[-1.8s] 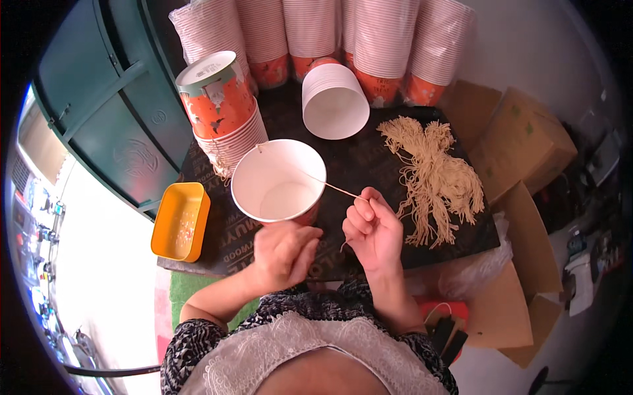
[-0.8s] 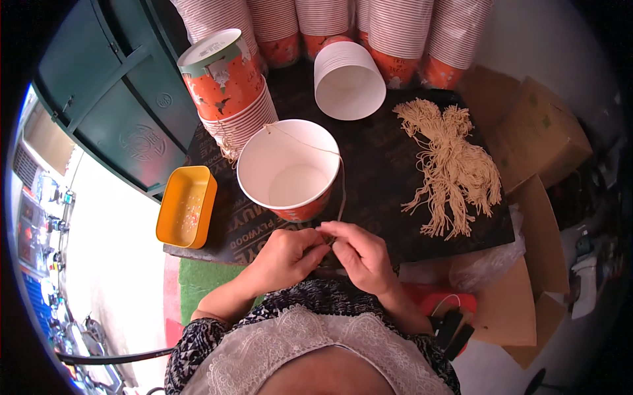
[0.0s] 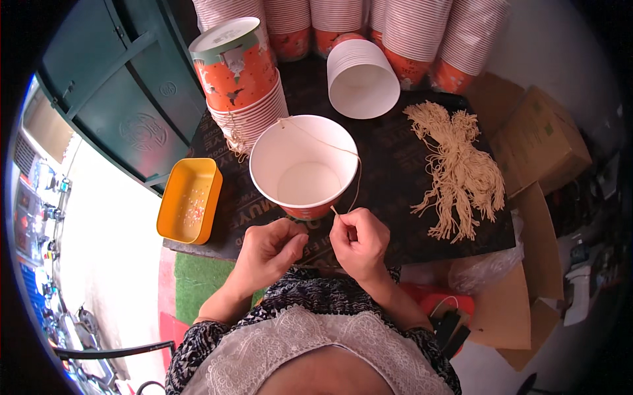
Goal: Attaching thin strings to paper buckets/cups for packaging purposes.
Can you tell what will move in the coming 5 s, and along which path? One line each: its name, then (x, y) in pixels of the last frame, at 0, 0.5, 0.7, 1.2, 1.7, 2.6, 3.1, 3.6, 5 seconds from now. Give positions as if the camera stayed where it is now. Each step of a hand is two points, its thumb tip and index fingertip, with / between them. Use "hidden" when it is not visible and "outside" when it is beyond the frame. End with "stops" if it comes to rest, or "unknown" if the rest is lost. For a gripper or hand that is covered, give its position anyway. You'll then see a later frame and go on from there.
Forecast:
thin beige string: (359, 163) (360, 160) (359, 159) (356, 156) (357, 153) (360, 157) (352, 165) (352, 160) (353, 151)
left hand: (303, 239)/(301, 244) (300, 240)/(298, 246) (301, 244)/(299, 249) (306, 191)/(329, 168) (323, 187)/(322, 186) (333, 197)/(336, 191) (339, 194)/(340, 190) (337, 189)/(339, 181) (340, 184)/(335, 177)
right hand: (334, 221)/(343, 225) (337, 211)/(343, 220) (332, 213)/(341, 219) (332, 201)/(338, 209) (335, 204)/(341, 203) (358, 198)/(358, 192) (364, 186)/(360, 187) (354, 188)/(349, 173) (358, 178)/(355, 168)

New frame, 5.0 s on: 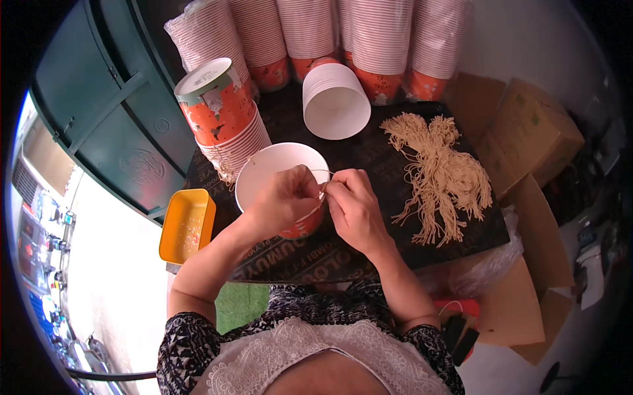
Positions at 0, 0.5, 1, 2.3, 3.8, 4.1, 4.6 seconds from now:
thin beige string: (324, 171) (325, 172) (323, 167) (304, 170) (310, 170) stops
right hand: (332, 195)/(327, 186) (330, 193)/(326, 187) (325, 194)/(323, 187) (326, 200)/(327, 198) (323, 204)/(322, 203) stops

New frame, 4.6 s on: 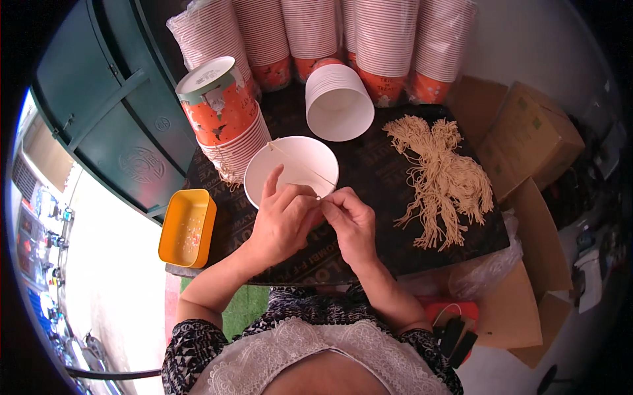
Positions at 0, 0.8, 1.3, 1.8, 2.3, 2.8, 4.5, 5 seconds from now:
orange paper bucket: (292, 179) (296, 180) (300, 181) (303, 164) (267, 165) (116, 134) (214, 92) (216, 95)
thin beige string: (314, 172) (337, 174) (339, 175) (324, 160) (212, 176) (117, 197) hidden hidden
left hand: (316, 212)/(314, 204) (303, 218)/(305, 216) (301, 222)/(303, 221) (248, 205)/(231, 188) (227, 231)/(218, 231) (88, 150)/(88, 148) (196, 76)/(199, 71) (198, 79)/(203, 73)
right hand: (324, 203)/(322, 205) (337, 203)/(344, 205) (339, 203)/(346, 199) (333, 205)/(338, 201) (306, 231)/(307, 202) (375, 222)/(370, 210) unknown

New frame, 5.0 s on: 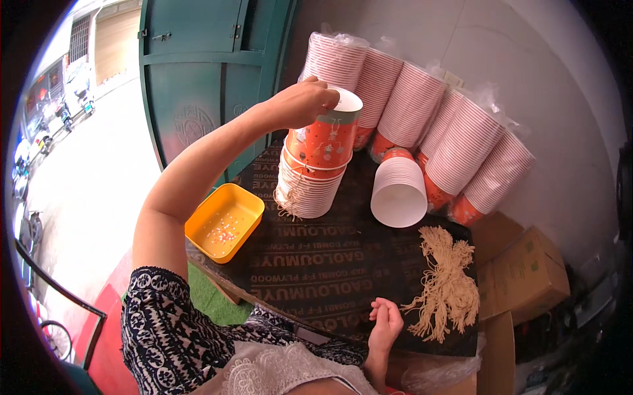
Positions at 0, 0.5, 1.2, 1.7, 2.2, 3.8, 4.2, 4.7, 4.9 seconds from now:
orange paper bucket: (399, 204) (399, 204) (399, 204) (399, 204) (396, 202) (364, 249) stops
left hand: (321, 110)/(327, 108) (322, 111)/(324, 111) (318, 117)/(322, 116) (328, 124)/(336, 115) (371, 197)/(362, 190) (360, 278)/(378, 225) (356, 275)/(373, 236) (352, 277)/(359, 265) (351, 279)/(356, 268)

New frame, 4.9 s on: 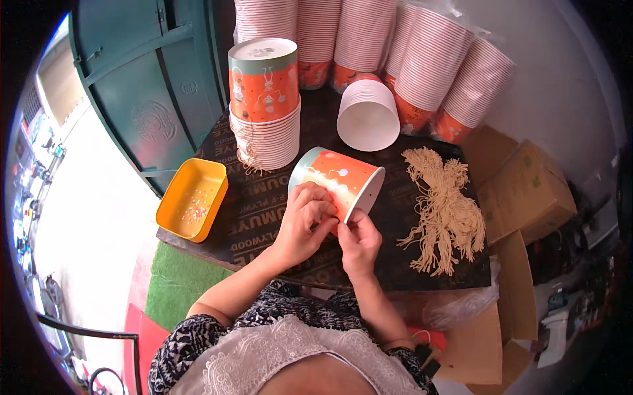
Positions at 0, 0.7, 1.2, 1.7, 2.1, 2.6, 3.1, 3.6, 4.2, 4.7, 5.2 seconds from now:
orange paper bucket: (336, 187) (332, 189) (344, 191) (354, 187) stops
thin beige string: hidden hidden hidden hidden hidden hidden (335, 240) (349, 257) (351, 251) (382, 228) (382, 227)
left hand: (333, 224)/(331, 210) (323, 223)/(324, 217) (192, 195)/(189, 196) (189, 189)/(195, 180) (255, 211)/(265, 206) (269, 223)/(282, 197) (311, 213)/(311, 196) (348, 247)/(351, 240) (335, 251)/(337, 247) (326, 245)/(322, 244) (313, 215)/(311, 230)
right hand: (338, 221)/(339, 213) (332, 229)/(336, 227) (350, 229)/(349, 222) (426, 233)/(430, 229) (430, 220)/(425, 214) (400, 220)/(397, 218) (374, 234)/(365, 224) (375, 241)/(363, 239) (370, 243)/(369, 230) (340, 249)/(340, 247) (347, 240)/(348, 241)

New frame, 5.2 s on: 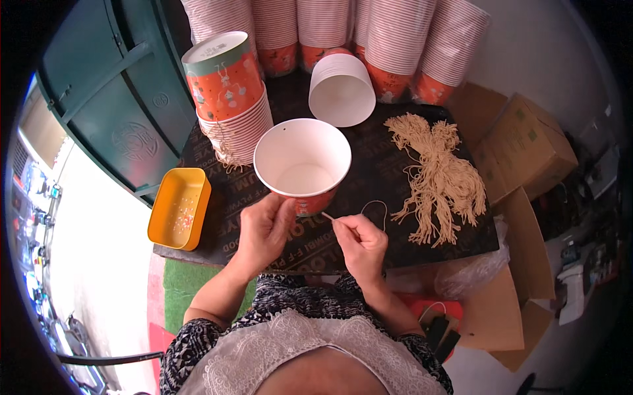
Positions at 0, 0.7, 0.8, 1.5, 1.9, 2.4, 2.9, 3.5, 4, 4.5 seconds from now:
orange paper bucket: (303, 163) (303, 163) (303, 163) (303, 163) (292, 175) (289, 183) stops
thin beige string: (370, 203) (371, 202) (371, 202) (375, 202) (379, 202) (381, 203) (381, 202) (339, 205) (334, 189) (333, 188)
left hand: (293, 203)/(294, 219) (287, 208)/(288, 224) (287, 209)/(288, 224) (309, 182)/(330, 167) (318, 196)/(317, 192) (314, 192)/(322, 183) (317, 199)/(311, 197) (331, 203)/(325, 203) (330, 201)/(329, 195) (327, 200)/(319, 196)
right hand: (335, 223)/(336, 224) (333, 208)/(337, 213) (332, 208)/(337, 212) (328, 196)/(331, 198) (333, 198)/(335, 199) (333, 201)/(330, 205) (334, 203)/(331, 208) (346, 201)/(341, 199) (347, 201)/(350, 204) (338, 195)/(337, 187)

